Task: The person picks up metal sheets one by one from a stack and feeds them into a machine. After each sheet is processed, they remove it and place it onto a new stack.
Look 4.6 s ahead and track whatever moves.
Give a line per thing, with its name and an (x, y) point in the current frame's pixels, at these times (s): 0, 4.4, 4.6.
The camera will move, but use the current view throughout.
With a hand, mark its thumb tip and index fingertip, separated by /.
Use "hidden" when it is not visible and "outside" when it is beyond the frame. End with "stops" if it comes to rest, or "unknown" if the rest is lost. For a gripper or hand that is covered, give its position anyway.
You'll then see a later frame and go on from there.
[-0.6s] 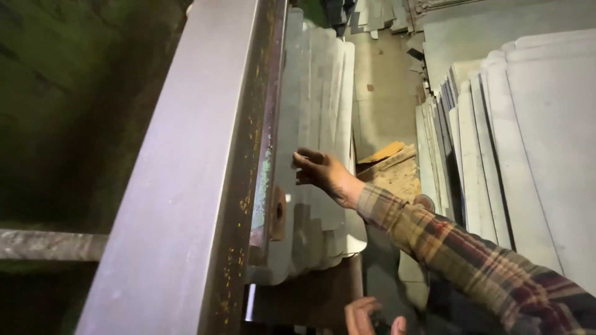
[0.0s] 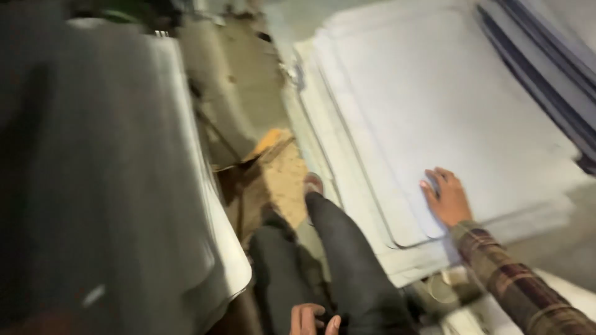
grey metal sheet with rounded corners: (447, 121) (227, 232) (229, 229)
left hand: (327, 306)/(317, 312) outside unknown
right hand: (424, 182)/(429, 172) (294, 193)/(298, 196) (261, 192)/(266, 195)

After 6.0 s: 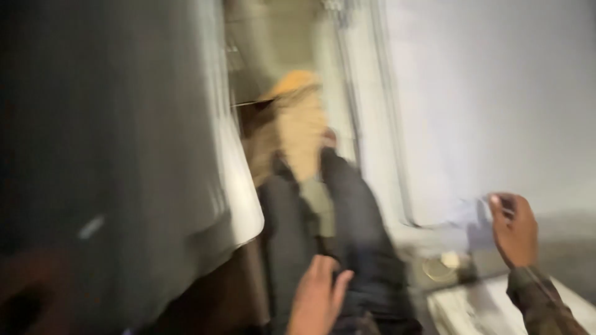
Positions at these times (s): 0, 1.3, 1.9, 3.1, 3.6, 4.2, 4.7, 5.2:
grey metal sheet with rounded corners: (498, 102) (485, 110) (433, 184) (258, 207) (220, 220) (171, 155) (154, 126) (154, 126)
left hand: (349, 274)/(335, 269) (353, 146)/(333, 149) (356, 226)/(328, 227) unknown
right hand: (489, 198)/(493, 197) (404, 215)/(407, 205) (537, 249)/(513, 260) (391, 145)/(405, 176) (328, 119)/(329, 130) (206, 88)/(210, 86) (182, 91)/(177, 99) (425, 137)/(425, 135)

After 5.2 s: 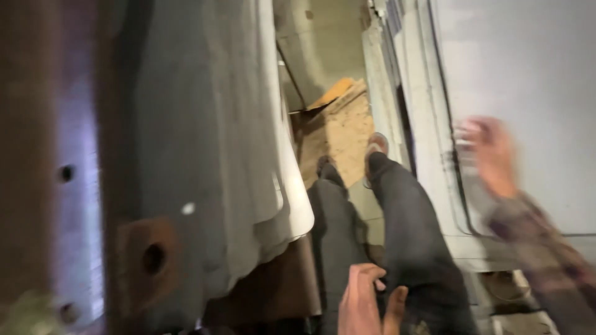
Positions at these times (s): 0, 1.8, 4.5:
grey metal sheet with rounded corners: (526, 102) (464, 185) (302, 192)
left hand: (402, 280)/(381, 277) (383, 206)/(365, 223) outside
right hand: (469, 129)/(470, 127) (586, 256)/(566, 270) (362, 126)/(363, 134)

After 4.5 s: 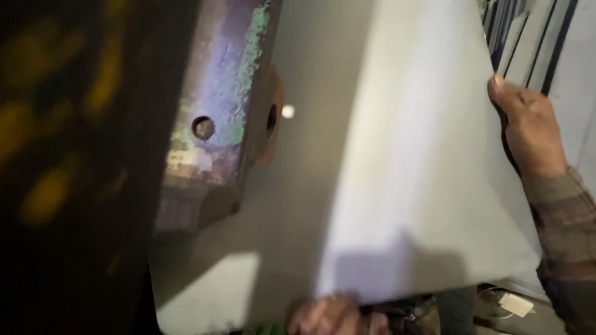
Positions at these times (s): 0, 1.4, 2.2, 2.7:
grey metal sheet with rounded corners: (359, 140) (279, 13) stops
grey metal sheet with rounded corners: (577, 84) (577, 84) outside outside
left hand: (323, 320)/(317, 316) (421, 229)/(405, 224) (398, 220)/(381, 226) (397, 216)/(386, 221)
right hand: (490, 80)/(474, 94) (571, 253)/(595, 235) (545, 204)/(576, 179) (441, 151)/(484, 127)

